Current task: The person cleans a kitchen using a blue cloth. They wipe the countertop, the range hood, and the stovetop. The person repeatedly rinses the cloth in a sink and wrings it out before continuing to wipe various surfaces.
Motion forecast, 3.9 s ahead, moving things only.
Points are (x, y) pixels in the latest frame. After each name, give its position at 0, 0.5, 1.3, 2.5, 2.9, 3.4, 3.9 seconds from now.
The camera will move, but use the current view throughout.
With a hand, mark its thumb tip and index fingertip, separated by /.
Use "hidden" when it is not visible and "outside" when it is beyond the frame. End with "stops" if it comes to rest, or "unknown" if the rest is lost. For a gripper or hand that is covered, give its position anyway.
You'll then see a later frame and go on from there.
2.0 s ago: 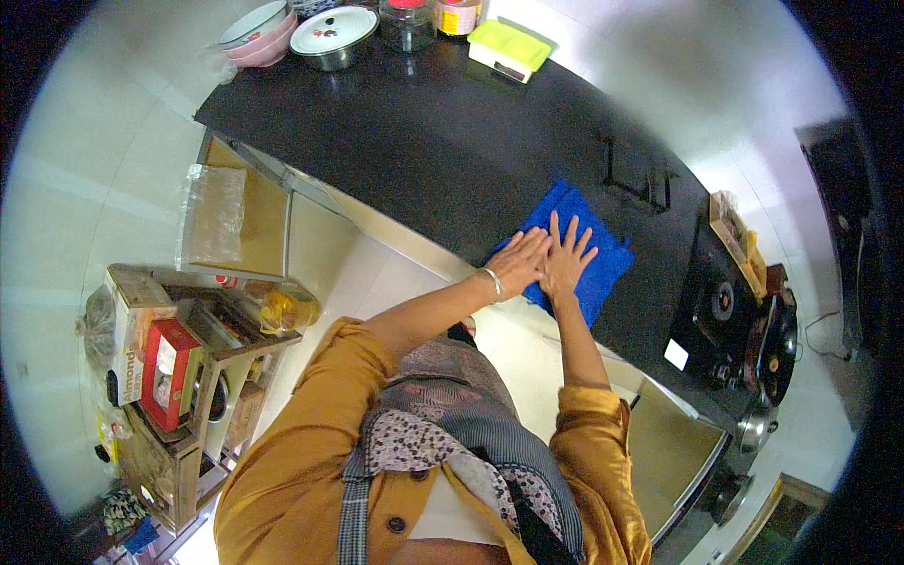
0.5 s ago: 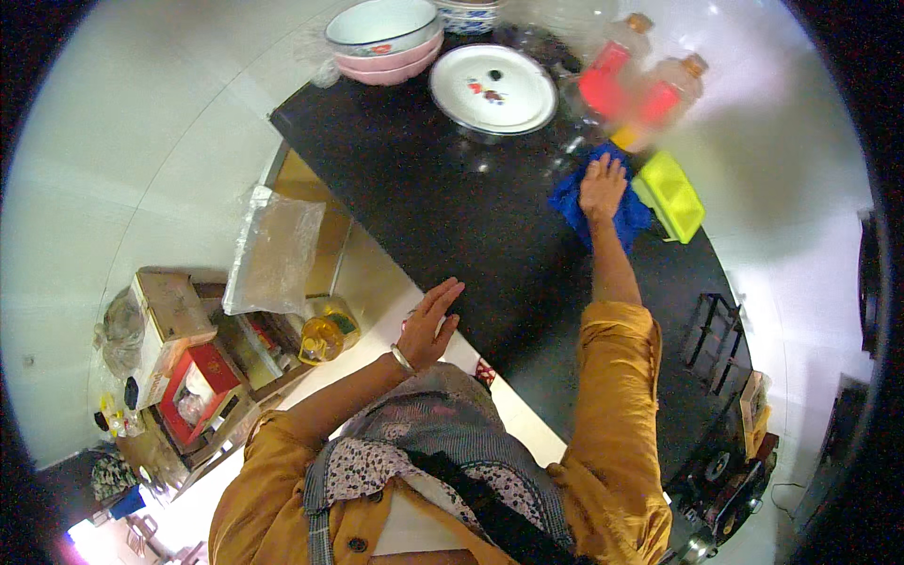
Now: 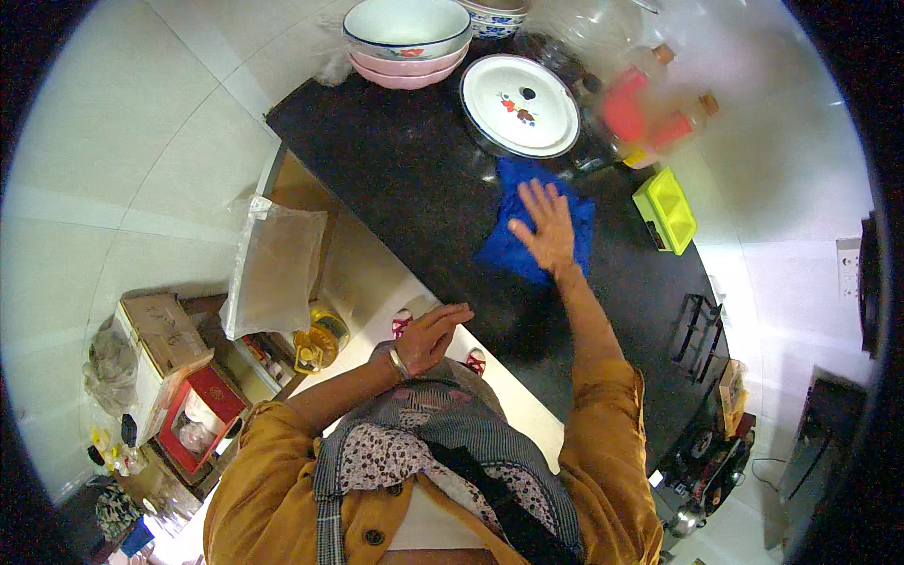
blue cloth: (538, 223) (497, 208) (332, 125) (469, 199) (547, 281) (532, 322) (629, 300)
left hand: (449, 328)/(467, 315) (430, 324)/(445, 308) (344, 334)/(348, 319) (406, 324)/(419, 313) (390, 304)/(401, 290) (481, 309)/(497, 287) (556, 343)/(573, 327)
right hand: (512, 223)/(524, 187) (446, 209)/(464, 166) (287, 136)/(280, 113) (441, 199)/(450, 169) (498, 263)/(523, 236) (507, 327)/(515, 300) (613, 271)/(628, 256)

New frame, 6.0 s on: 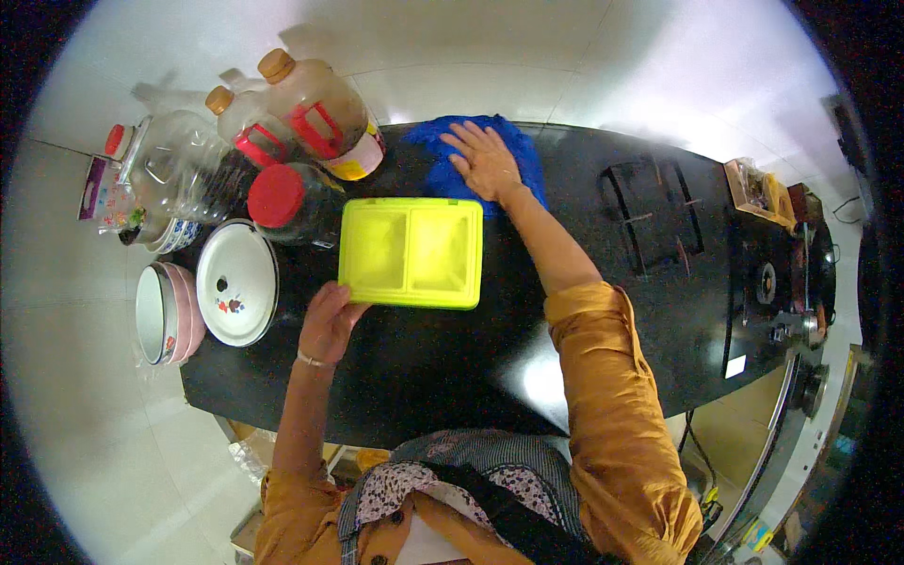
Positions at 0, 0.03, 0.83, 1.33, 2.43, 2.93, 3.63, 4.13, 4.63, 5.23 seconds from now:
blue cloth: (475, 162) (488, 163) (536, 283) (529, 298) (614, 333) (660, 349) (726, 344) (759, 309) (766, 271) (767, 251)
lime green lidded seasoning box: (411, 253) (415, 246) (446, 160) stops
black square burner grate: (654, 215) (654, 215) (654, 215) (654, 215) (666, 223) (658, 241) (625, 256) (629, 267) (630, 271) (631, 277)
left hand: (341, 289)/(352, 282) (349, 284)/(357, 278) (393, 188)/(394, 188) (468, 218)/(449, 191) (615, 212)/(608, 203) (599, 223)/(590, 217) (559, 262)/(552, 251) (563, 290)/(551, 282) (565, 308)/(559, 303) (574, 323)/(559, 318)
right hand: (453, 158)/(447, 135) (464, 157)/(459, 133) (500, 298)/(497, 266) (482, 316)/(482, 283) (594, 356)/(592, 330) (650, 355)/(657, 337) (735, 326)/(741, 320) (763, 294)/(765, 282) (770, 259)/(776, 249) (770, 234)/(776, 229)

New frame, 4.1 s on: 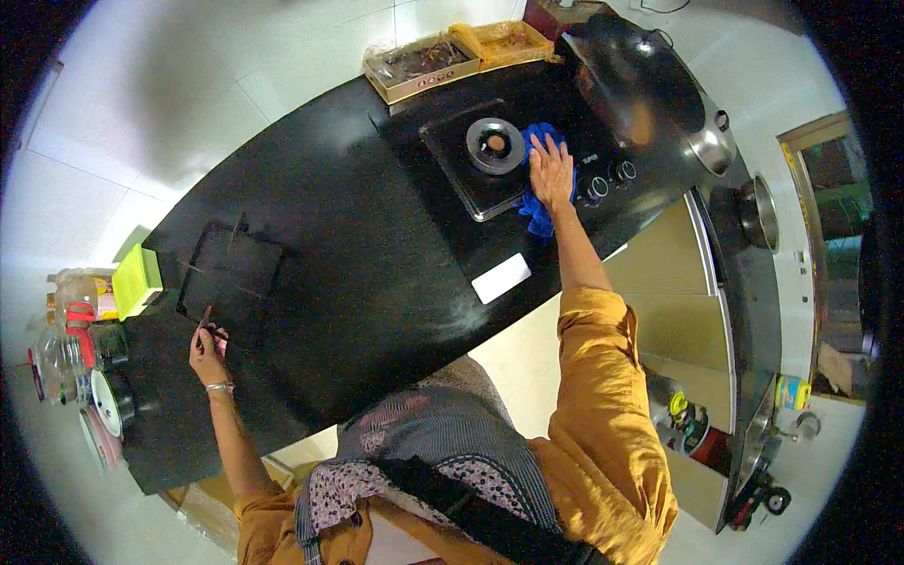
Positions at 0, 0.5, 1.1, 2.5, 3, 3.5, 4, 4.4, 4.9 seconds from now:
blue cloth: (545, 178) (551, 126) (543, 104) (400, 132) (455, 220) (436, 177) (452, 200) (553, 198) (527, 237)
black square burner grate: (230, 280) (235, 281) (237, 284) (233, 285) (233, 291) (233, 299) (233, 299) (240, 308) (362, 179)
left hand: (202, 328)/(209, 322) (209, 340)/(217, 335) (209, 349)/(215, 347) (215, 344)/(222, 338) (214, 343)/(221, 338) (210, 345)/(215, 339) (193, 337)/(199, 332) (188, 330)/(196, 326) (262, 211)/(269, 211)
right hand: (533, 157)/(534, 140) (545, 109)/(550, 93) (529, 84)/(543, 73) (370, 139)/(366, 117) (427, 220)/(430, 188) (407, 176)/(419, 148) (425, 201)/(430, 175) (540, 173)/(550, 159) (513, 231)/(516, 206)

